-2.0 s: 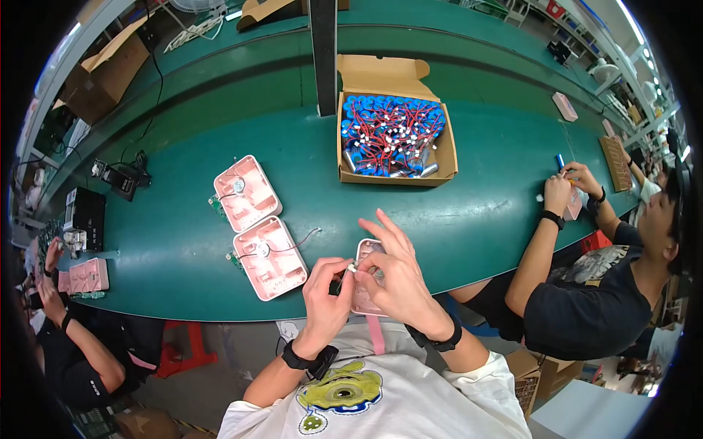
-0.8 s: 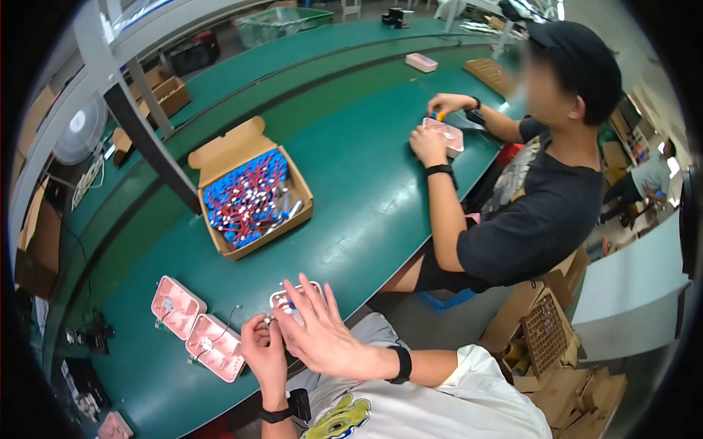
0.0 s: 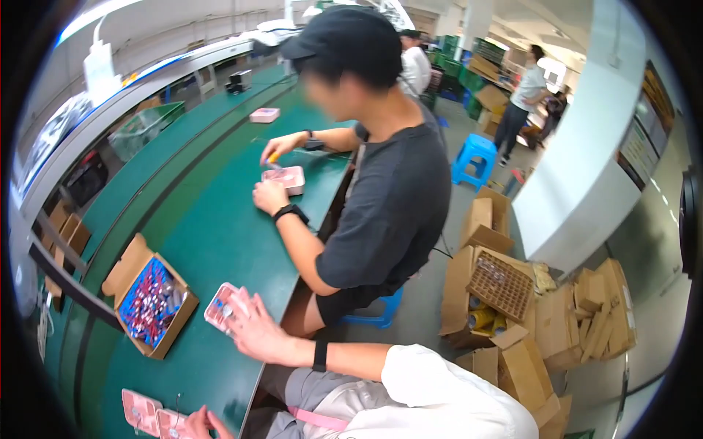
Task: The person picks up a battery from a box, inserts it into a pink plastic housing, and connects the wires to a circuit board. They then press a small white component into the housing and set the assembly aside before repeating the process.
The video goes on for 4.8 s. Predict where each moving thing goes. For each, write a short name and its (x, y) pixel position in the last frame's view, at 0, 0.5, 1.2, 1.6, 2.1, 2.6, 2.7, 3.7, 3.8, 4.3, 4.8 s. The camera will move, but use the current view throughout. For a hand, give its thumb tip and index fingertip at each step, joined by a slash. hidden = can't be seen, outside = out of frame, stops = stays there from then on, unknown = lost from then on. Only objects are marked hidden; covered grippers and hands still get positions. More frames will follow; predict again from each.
pink plastic housing: (228, 309) (241, 290) stops
pink plastic housing: (176, 426) (187, 422) (210, 403) (211, 396) (212, 392) (218, 390) (217, 390) (216, 388) (216, 389) (226, 386) (225, 387)
left hand: (215, 410)/(204, 403) (221, 432)/(206, 424) (204, 422)/(195, 421) (207, 408)/(198, 409) (205, 402)/(199, 406) (213, 401)/(203, 398) (212, 401)/(203, 397) (215, 403)/(203, 398) stops
right hand: (243, 337)/(228, 314) (233, 370)/(213, 351) (204, 375)/(200, 370) (200, 361)/(197, 357) (197, 357)/(194, 358) (208, 394)/(207, 389) (208, 394)/(208, 390) (211, 392)/(210, 390) (209, 390)/(208, 387) (161, 324)/(160, 316) (129, 326)/(131, 328)

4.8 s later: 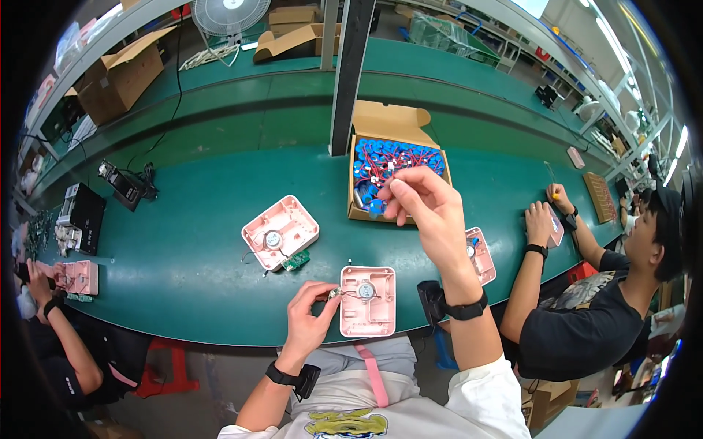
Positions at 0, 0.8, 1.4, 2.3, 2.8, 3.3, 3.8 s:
blue battery with wires: (376, 207) (368, 289) (370, 280) (370, 281) (370, 286) (359, 279) (362, 283)
left hand: (337, 299)/(335, 287) (338, 300)/(335, 287) (338, 298)/(334, 288) (338, 300)/(334, 291) (335, 303)/(332, 296) (329, 299)/(326, 290) (322, 300)/(320, 293)
right hand: (396, 181)/(391, 182) (361, 273)/(360, 264) (348, 300)/(349, 296) (346, 303)/(348, 301) (345, 303)/(346, 303) (345, 306)/(345, 300) (339, 308)/(342, 305)

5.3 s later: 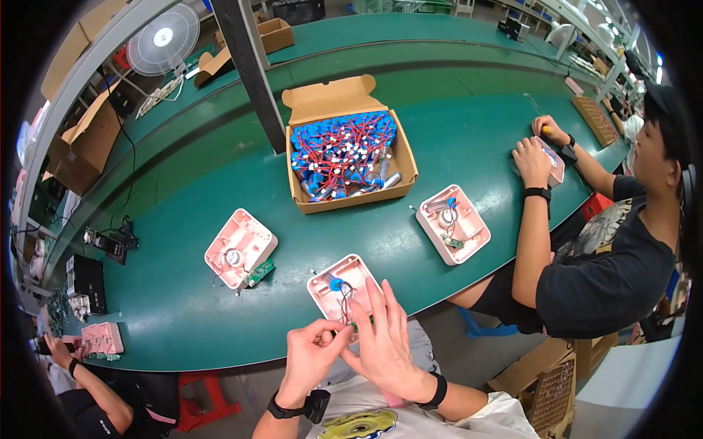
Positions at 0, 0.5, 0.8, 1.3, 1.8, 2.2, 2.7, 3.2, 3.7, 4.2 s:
pink plastic housing: (345, 292) (411, 254) (432, 241) (436, 236) stops
pink plastic housing: (241, 248) (241, 248) (241, 248) (307, 285) (328, 294) (337, 292) (349, 283) stops
blue battery with wires: (332, 285) (396, 244) (419, 231) (420, 225) stops
left hand: (346, 331)/(343, 326) (247, 303)/(244, 292) (212, 264)/(204, 252) (293, 281)/(288, 256) (307, 299)/(297, 284) (324, 279)/(315, 268) (333, 271)/(327, 260) (331, 270)/(331, 261) (332, 278)/(337, 270) (335, 276)/(337, 268)
right hand: (346, 342)/(355, 302) (410, 297)/(423, 279) (434, 272)/(449, 249) (356, 311)/(348, 291) (330, 281)/(329, 266) (364, 258)/(354, 252) (381, 253)/(363, 257) (359, 286)/(353, 294) (350, 279)/(350, 276) (348, 276)/(350, 271)

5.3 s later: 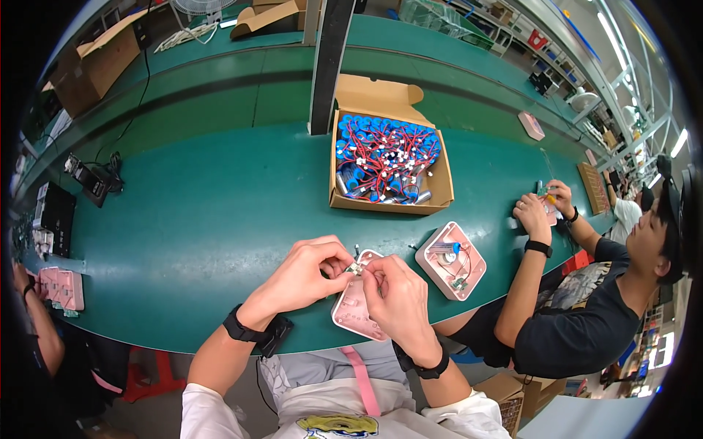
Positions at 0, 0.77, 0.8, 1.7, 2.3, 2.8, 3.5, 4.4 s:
blue battery with wires: hidden hidden hidden (382, 199) (396, 263) (382, 269) stops
left hand: (351, 276)/(350, 266) (344, 273)/(344, 264) (343, 272)/(344, 263) (350, 289)/(350, 274) (347, 296)/(352, 281) (349, 294)/(351, 281) (358, 282)/(354, 273) (357, 283)/(357, 276)
right hand: (366, 273)/(372, 272) (361, 271)/(365, 266) (361, 273)/(366, 266) (414, 194)/(407, 182) (425, 251)/(417, 244) (426, 251)/(420, 243) (370, 287)/(371, 281) (371, 289)/(371, 295)

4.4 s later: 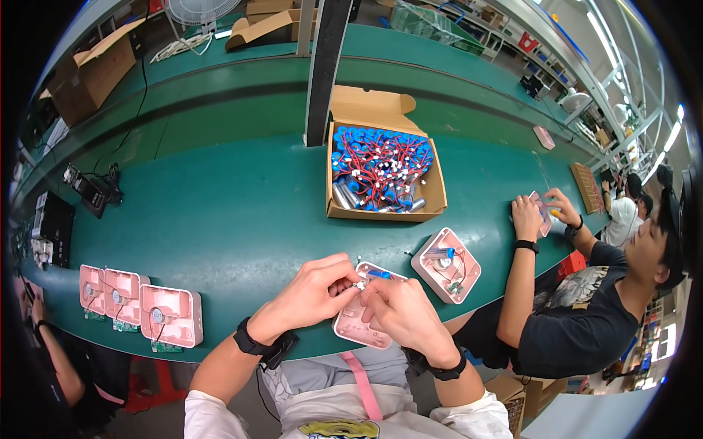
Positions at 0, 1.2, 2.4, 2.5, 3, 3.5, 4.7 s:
pink plastic housing: (368, 306) (395, 294) (462, 253) stops
pink plastic housing: (171, 315) (171, 315) (179, 320) (191, 321) (342, 305) (368, 309) (379, 319)
pink plastic housing: (126, 296) (126, 296) (137, 290) (149, 290) (253, 262) (264, 271) (264, 271)
pink plastic housing: (93, 289) (93, 289) (100, 284) (110, 280) (214, 207) (235, 204) (235, 204)
blue battery with wires: (379, 274) (387, 269) (461, 229) stops
left hand: (355, 290)/(355, 283) (356, 302)/(361, 298) (127, 305)/(108, 282) (135, 304)/(117, 280) (229, 249)/(219, 218) (276, 327)/(275, 305) (344, 306)/(339, 292)
right hand: (370, 296)/(369, 302) (367, 331)/(382, 300) (207, 352)/(181, 314) (216, 355)/(193, 316) (336, 347)/(354, 304) (351, 318)/(344, 289) (411, 287)/(400, 285)

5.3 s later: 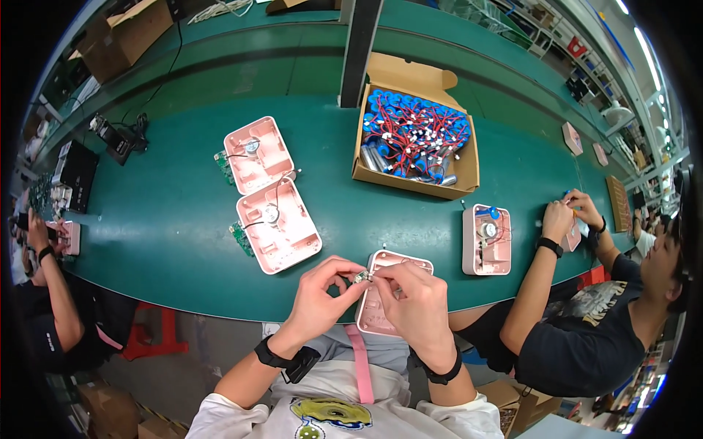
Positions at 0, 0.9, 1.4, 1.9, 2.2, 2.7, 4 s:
blue battery with wires: hidden hidden hidden hidden hidden (403, 166) (414, 268)
right hand: (381, 277)/(382, 273) (384, 288)/(387, 286) (383, 284)/(386, 284) (381, 284)/(383, 281) (431, 256)/(433, 240) (405, 145)/(399, 149) (446, 244)/(443, 236)

